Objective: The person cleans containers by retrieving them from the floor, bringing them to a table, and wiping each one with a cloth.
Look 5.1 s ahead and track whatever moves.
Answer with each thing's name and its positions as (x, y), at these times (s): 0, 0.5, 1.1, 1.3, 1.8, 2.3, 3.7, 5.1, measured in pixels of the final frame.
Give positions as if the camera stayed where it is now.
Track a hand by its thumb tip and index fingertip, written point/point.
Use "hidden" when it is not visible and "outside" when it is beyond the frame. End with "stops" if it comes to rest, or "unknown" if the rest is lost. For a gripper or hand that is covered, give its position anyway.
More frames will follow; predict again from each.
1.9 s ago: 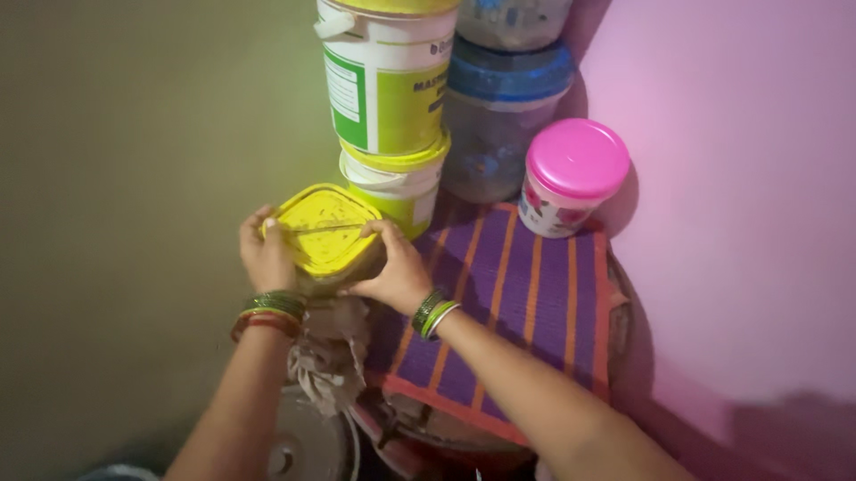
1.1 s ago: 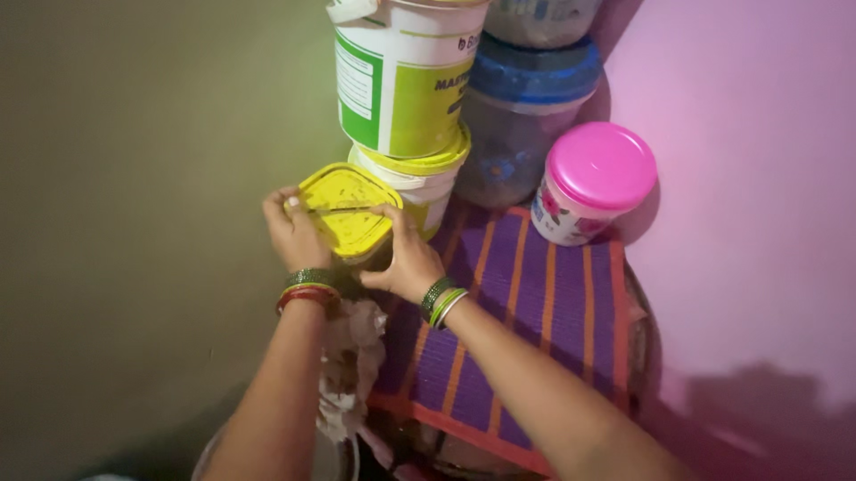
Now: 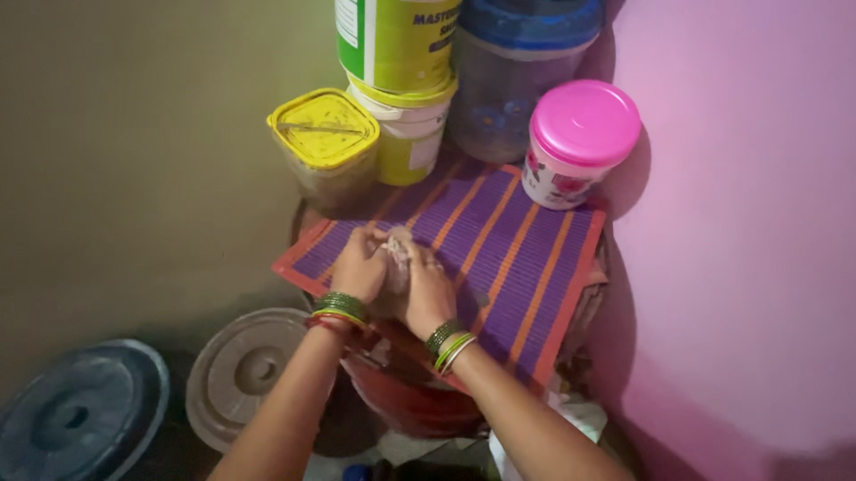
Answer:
left hand: (382, 247)/(379, 234) (266, 294)/(276, 278) outside outside outside unknown
right hand: (391, 298)/(401, 232) (310, 335)/(323, 263) outside outside outside unknown

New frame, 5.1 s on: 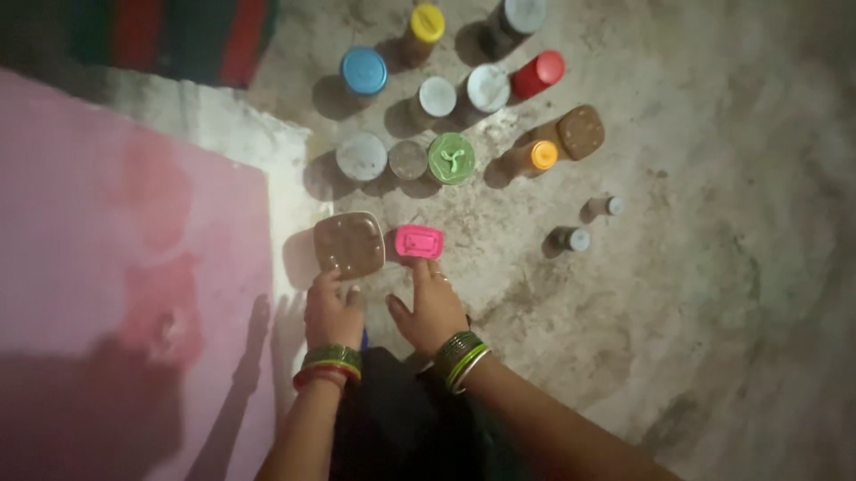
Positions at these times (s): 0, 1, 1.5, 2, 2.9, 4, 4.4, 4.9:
cream container with brown lid: (350, 244) (458, 306) (472, 314) (785, 445) outside outside outside outside
left hand: (356, 285)/(336, 269) (439, 300)/(415, 294) (462, 323)/(415, 323) outside/(817, 431) outside outside outside outside
right hand: (390, 297)/(408, 256) (494, 321)/(513, 318) (528, 379)/(532, 365) outside outside outside outside outside

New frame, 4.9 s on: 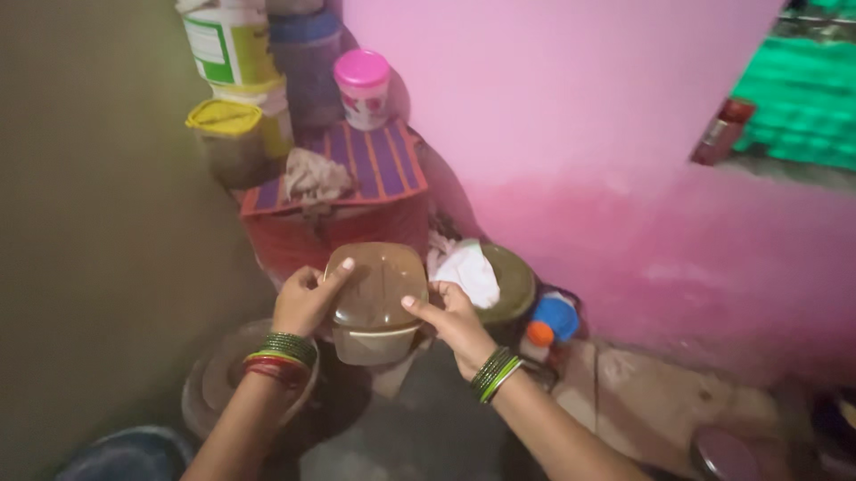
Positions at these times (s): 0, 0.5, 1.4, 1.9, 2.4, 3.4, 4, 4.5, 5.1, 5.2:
beige cloth: (316, 176) (316, 176) (345, 127) (360, 101) (310, 101) (310, 128) (324, 105) (357, 136) (312, 113) (328, 137)
cream container with brown lid: (376, 297) (324, 180) (289, 134) (318, 136) (321, 154) (300, 168) (317, 147) (347, 132) (337, 144) (338, 142)
left hand: (347, 264)/(328, 288) (293, 163)/(287, 183) (261, 123)/(257, 142) (294, 124)/(287, 142) (291, 133)/(282, 128) (280, 133)/(271, 141) (308, 104)/(283, 116) (353, 110)/(326, 107) (330, 129)/(303, 108) (330, 127)/(306, 107)
right hand: (408, 299)/(417, 288) (375, 176)/(372, 180) (314, 170)/(311, 161) (364, 113)/(369, 97) (327, 110)/(311, 93) (329, 144)/(322, 125) (325, 121)/(328, 121) (351, 134)/(358, 151) (319, 123)/(317, 130) (313, 133)/(308, 155)

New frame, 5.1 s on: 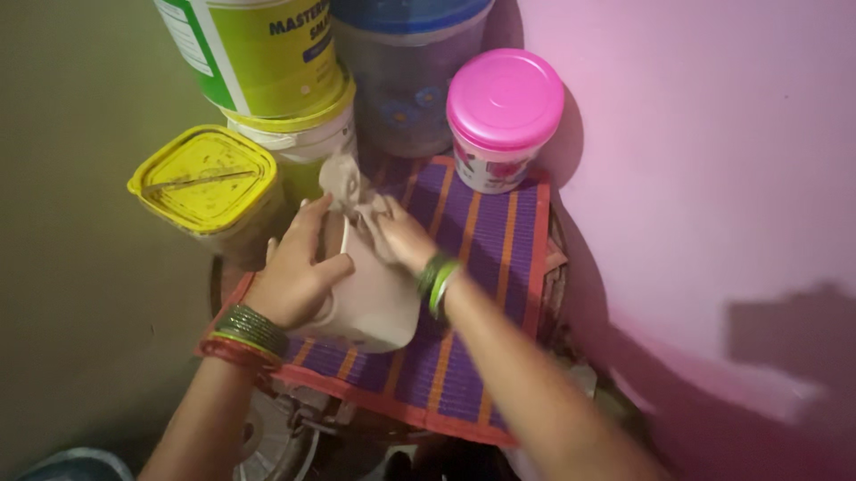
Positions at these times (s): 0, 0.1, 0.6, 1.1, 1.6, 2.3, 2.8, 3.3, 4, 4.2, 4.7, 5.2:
beige cloth: (350, 190) (373, 224) (408, 257) (415, 204) (471, 253) (369, 234) (467, 284) (458, 304) (396, 369) stops
cream container with brown lid: (361, 285) (363, 280) (352, 284) (383, 259) (419, 272) (397, 268) (378, 275) (347, 282) (54, 205) (11, 158) (33, 132) (48, 137)
left hand: (351, 261)/(326, 194) (353, 258)/(333, 192) (347, 217)/(288, 208) (406, 257)/(347, 170) (459, 278)/(426, 186) (351, 205)/(361, 199) (356, 242)/(331, 212) (414, 292)/(333, 224) (189, 213)/(104, 94) (59, 150)/(48, 119) (158, 204)/(119, 166) (144, 211)/(110, 167)
right hand: (358, 207)/(361, 203) (353, 210)/(339, 237) (411, 229)/(390, 258) (421, 210)/(410, 208) (470, 236)/(469, 257) (374, 274)/(385, 261) (441, 295)/(455, 286) (439, 295)/(496, 240) (211, 250)/(331, 109) (172, 231)/(274, 77) (148, 196)/(230, 70) (166, 218)/(242, 100)

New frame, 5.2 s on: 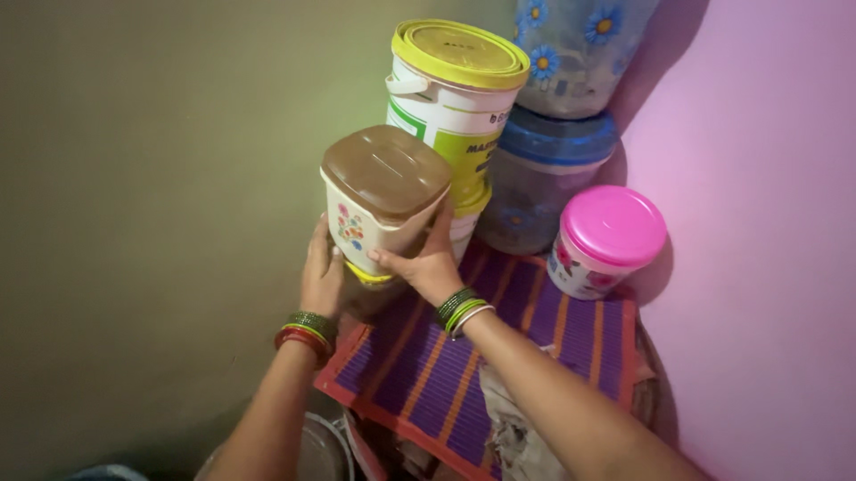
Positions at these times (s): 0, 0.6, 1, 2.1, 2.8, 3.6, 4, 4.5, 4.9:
cream container with brown lid: (384, 198) (425, 206) (425, 206) hidden hidden hidden hidden hidden hidden
left hand: (337, 248)/(326, 211) (309, 314)/(286, 284) (251, 473)/(235, 442) unknown
right hand: (374, 258)/(442, 187) (389, 329)/(432, 275) (318, 459)/(335, 373) unknown

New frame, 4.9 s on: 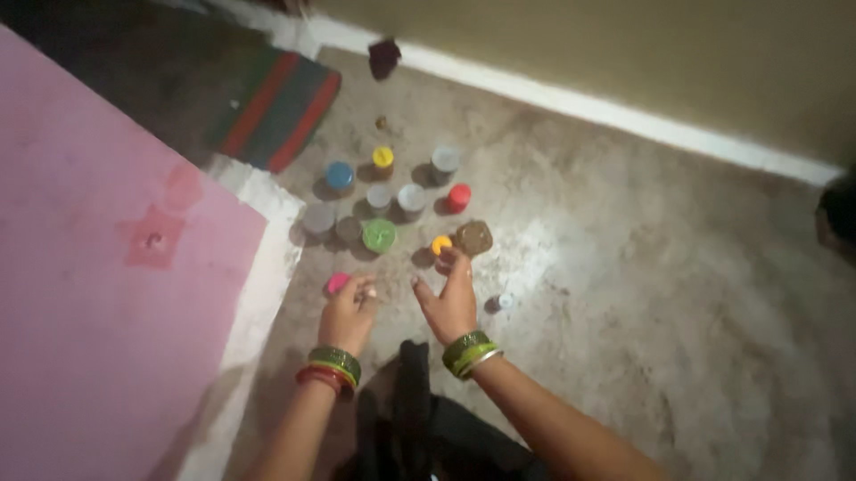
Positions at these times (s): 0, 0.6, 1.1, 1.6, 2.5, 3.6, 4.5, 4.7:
round jar with green lid: (379, 237) (379, 237) (441, 255) (465, 267) (527, 292) (829, 471) outside outside
left hand: (372, 293)/(372, 277) (405, 257)/(400, 234) (428, 238)/(431, 221) (431, 250)/(442, 227) (514, 319)/(526, 248) outside outside outside
right hand: (414, 279)/(444, 249) (424, 255)/(443, 237) (430, 241)/(450, 209) (449, 248)/(472, 218) (507, 298)/(539, 287) outside outside outside

